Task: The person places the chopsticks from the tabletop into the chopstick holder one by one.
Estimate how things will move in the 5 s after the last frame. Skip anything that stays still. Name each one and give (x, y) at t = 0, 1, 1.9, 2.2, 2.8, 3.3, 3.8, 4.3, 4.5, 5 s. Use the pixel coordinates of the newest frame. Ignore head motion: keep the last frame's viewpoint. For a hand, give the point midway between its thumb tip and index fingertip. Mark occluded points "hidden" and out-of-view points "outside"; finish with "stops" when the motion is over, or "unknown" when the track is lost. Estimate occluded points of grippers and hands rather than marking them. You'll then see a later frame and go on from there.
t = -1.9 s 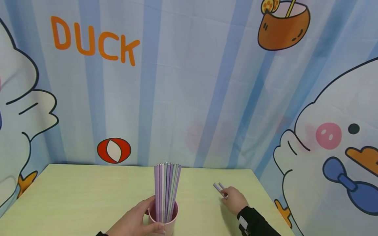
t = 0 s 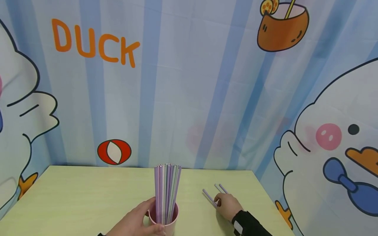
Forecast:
purple straw-like chopstick: (213, 201) (201, 185) (186, 170) (183, 177) (179, 188) (176, 193) stops
right hand: (213, 198) (198, 169) (189, 156) (185, 163) (181, 176) (178, 183) (181, 184) (204, 184) (213, 187) (223, 193)

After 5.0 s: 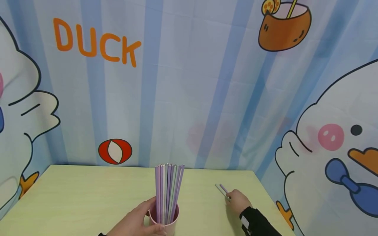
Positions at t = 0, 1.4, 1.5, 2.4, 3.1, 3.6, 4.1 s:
pale green straw-like chopstick: (223, 192) (213, 205) (212, 205) (203, 184) (191, 170) (183, 180) (181, 188)
right hand: (224, 194) (214, 200) (212, 198) (198, 168) (192, 155) (186, 164) (183, 174)

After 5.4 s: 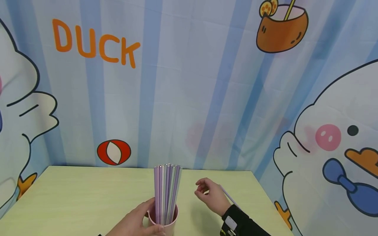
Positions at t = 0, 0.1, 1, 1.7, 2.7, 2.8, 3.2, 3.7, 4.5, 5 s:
purple straw-like chopstick: (231, 199) (230, 198) (228, 193) (224, 195) (213, 202) (212, 202) (203, 198) (193, 179) (183, 175) (177, 179)
right hand: (195, 183) (200, 183) (227, 191) (225, 196) (209, 191) (207, 188) (202, 176) (196, 159) (189, 157) (184, 164)

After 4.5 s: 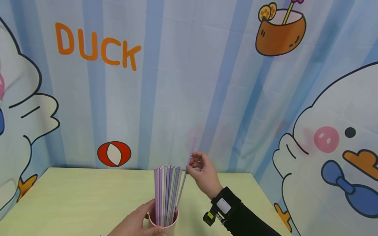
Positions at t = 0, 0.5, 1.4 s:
purple straw-like chopstick: (185, 174) (182, 179) (179, 189)
right hand: (189, 158) (184, 166) (181, 177)

